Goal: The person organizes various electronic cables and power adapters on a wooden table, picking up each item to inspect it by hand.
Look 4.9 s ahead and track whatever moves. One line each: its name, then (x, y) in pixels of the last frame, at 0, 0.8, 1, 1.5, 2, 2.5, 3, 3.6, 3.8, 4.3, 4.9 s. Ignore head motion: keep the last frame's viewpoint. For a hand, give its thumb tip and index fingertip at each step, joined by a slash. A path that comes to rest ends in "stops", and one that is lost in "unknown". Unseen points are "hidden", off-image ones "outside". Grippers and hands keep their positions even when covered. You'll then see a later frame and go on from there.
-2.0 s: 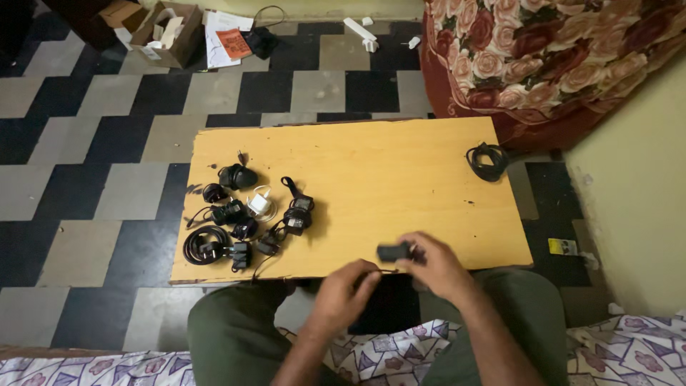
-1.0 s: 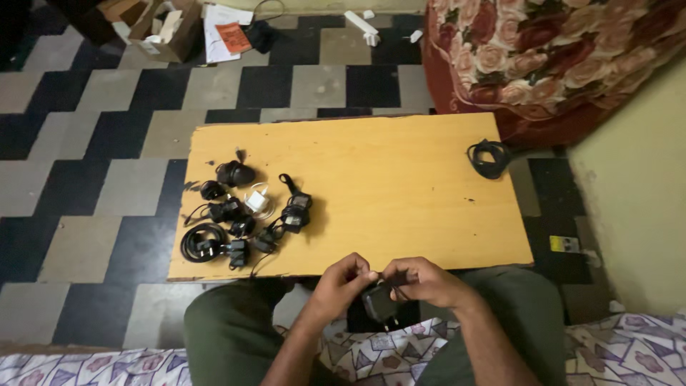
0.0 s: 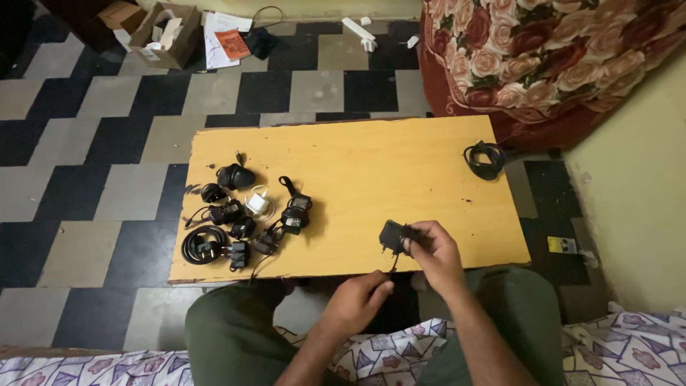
black power adapter with thin cord: (397, 236) (396, 234) (378, 267) (375, 260) (376, 244) (351, 243) (290, 253) stops
coiled thick black cable: (483, 160) (483, 160) (483, 160) (483, 160) (483, 160) (483, 160) (483, 160) (483, 160) (484, 153) (387, 230) (365, 264)
left hand: (387, 285)/(385, 287) (386, 287)/(381, 286) (368, 274)/(365, 270) (366, 271)/(374, 268) (367, 262)/(374, 257) (342, 246)/(347, 249) (288, 253)/(278, 259) (296, 249)/(263, 250) (345, 250)/(331, 233) (369, 265)/(368, 256) (343, 255)/(353, 241)
right hand: (406, 243)/(407, 231) (403, 246)/(409, 229) (390, 272)/(385, 252) (391, 261)/(386, 248) (387, 254)/(394, 235) (367, 276)/(368, 245) (366, 292)/(364, 259) (461, 186)/(472, 164) (476, 182)/(487, 152) (383, 256)/(385, 244) (386, 263)/(382, 252)

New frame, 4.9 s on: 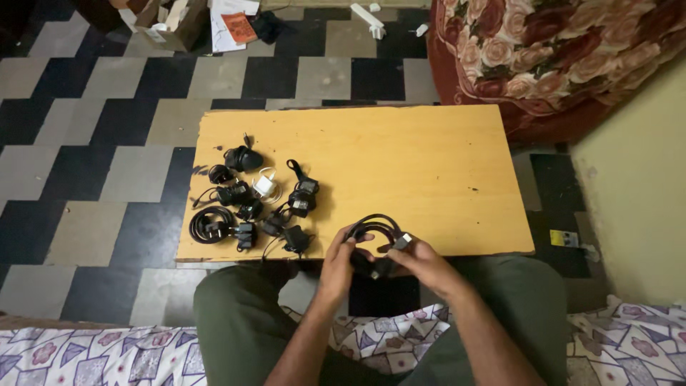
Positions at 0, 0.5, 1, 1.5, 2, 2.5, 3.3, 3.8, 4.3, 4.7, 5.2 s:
coiled thick black cable: (376, 243) (386, 237) (408, 240) (391, 245) (400, 247) (404, 236) (437, 236) (431, 249) (420, 260) (423, 253) (436, 257)
left hand: (352, 237)/(362, 224) (368, 235)/(372, 224) (377, 247)/(376, 232) (382, 252)/(373, 228) (380, 256)/(380, 257) (350, 231)/(364, 221) (407, 265)/(411, 274) (399, 272)/(386, 268) (401, 264)/(407, 275) (399, 271)/(387, 272) (410, 279)/(401, 273)
right hand: (394, 246)/(391, 236) (395, 238)/(398, 234) (413, 232)/(414, 226) (396, 244)/(388, 225) (415, 247)/(409, 234) (403, 245)/(417, 235) (478, 241)/(449, 227) (406, 260)/(407, 269) (425, 264)/(413, 280) (398, 267)/(398, 268) (461, 239)/(447, 251)

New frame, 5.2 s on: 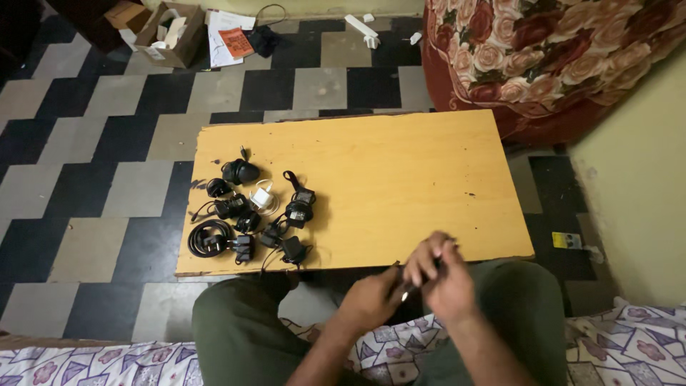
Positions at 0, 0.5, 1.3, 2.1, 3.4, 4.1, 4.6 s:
coiled thick black cable: (427, 265) (487, 236) (446, 323) (401, 287) (427, 260) (391, 287) (385, 310)
left hand: (406, 287)/(397, 282) (388, 287)/(383, 293) (354, 248)/(352, 263) (387, 263)/(395, 251) (405, 305)/(406, 299) (397, 291)/(387, 270) (379, 268)/(380, 284)
right hand: (452, 246)/(439, 258) (455, 223)/(460, 221) (481, 322)/(456, 335) (430, 269)/(414, 293) (399, 266)/(397, 258) (401, 295)/(404, 311) (405, 314)/(417, 323)

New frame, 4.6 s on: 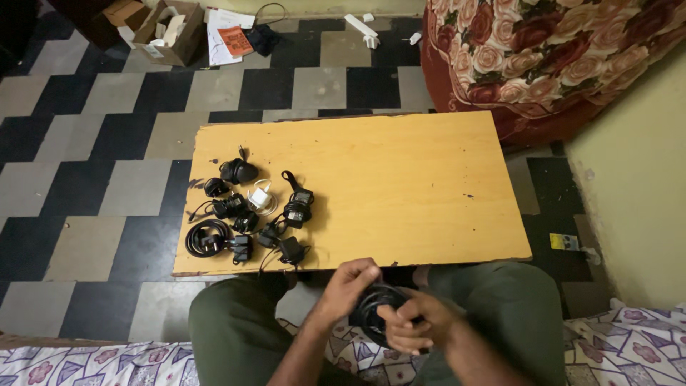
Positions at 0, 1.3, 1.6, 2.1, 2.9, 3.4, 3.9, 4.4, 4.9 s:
coiled thick black cable: (382, 311) (384, 273) (374, 265) (377, 261) (362, 247) (378, 255) (377, 258) (384, 252) (452, 203)
left hand: (376, 269)/(377, 284) (375, 271)/(372, 258) (370, 259)/(370, 252) (367, 253)/(364, 241) (351, 248)/(343, 236) (370, 257)/(360, 240) (370, 255)/(358, 237) (368, 252)/(356, 235) (364, 252)/(355, 240)
right hand: (401, 314)/(414, 323) (389, 269)/(384, 273) (388, 261)/(389, 245) (388, 255)/(385, 241) (383, 261)/(388, 240) (383, 259)/(387, 242) (385, 257)/(390, 245) (393, 252)/(394, 240) (461, 202)/(466, 204)

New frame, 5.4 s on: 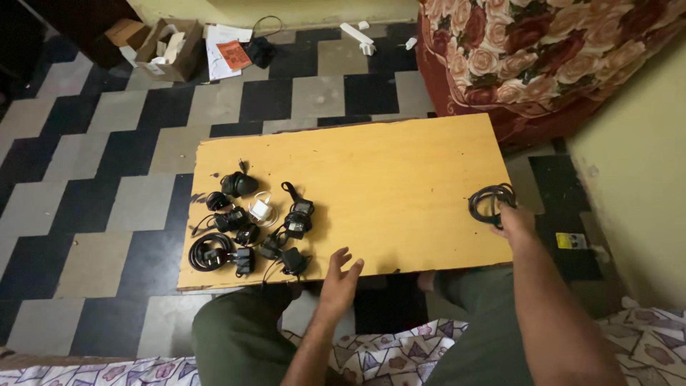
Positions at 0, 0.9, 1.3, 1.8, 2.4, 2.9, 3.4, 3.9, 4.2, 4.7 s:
black power adapter with thin cord: (294, 261) (287, 259) (294, 262) (373, 273) (384, 260) (395, 254) (446, 229) (514, 223) (445, 231) (453, 233)
left hand: (359, 263)/(346, 249) (306, 263)/(285, 254) (312, 263)/(290, 262) (376, 296)/(371, 281) (364, 272)/(370, 295) (379, 274)/(384, 278) (365, 276)/(361, 270) (333, 301)/(334, 294) (394, 315)/(389, 271) (383, 280)/(385, 270)
right hand: (499, 203)/(505, 203) (518, 202)/(525, 202) (394, 273)/(391, 258) (371, 274)/(370, 258) (379, 267)/(379, 244) (394, 252)/(392, 235) (445, 224)/(450, 210) (538, 219)/(519, 207) (447, 230)/(445, 219) (446, 232)/(447, 220)

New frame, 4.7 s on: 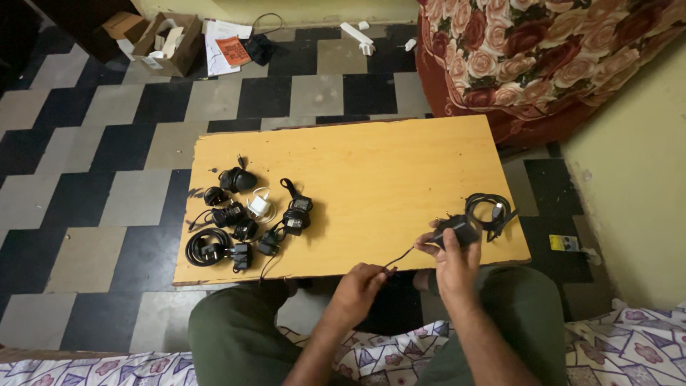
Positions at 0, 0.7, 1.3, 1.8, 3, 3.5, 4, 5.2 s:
black power adapter with thin cord: (457, 232) (470, 228) (485, 234) (417, 246) (478, 223) (433, 229) (393, 273) (391, 285)
left hand: (385, 277)/(387, 268) (383, 285)/(377, 247) (364, 262)/(368, 268) (381, 283)/(394, 294) (390, 286)/(387, 285) (396, 315)/(396, 316) (361, 259)/(365, 257) (375, 267)/(377, 275)
right hand: (449, 231)/(450, 219) (462, 228)/(467, 215) (470, 229)/(495, 218) (402, 254)/(411, 228) (457, 221)/(489, 212) (423, 234)/(437, 212) (397, 274)/(392, 261) (397, 269)/(389, 270)

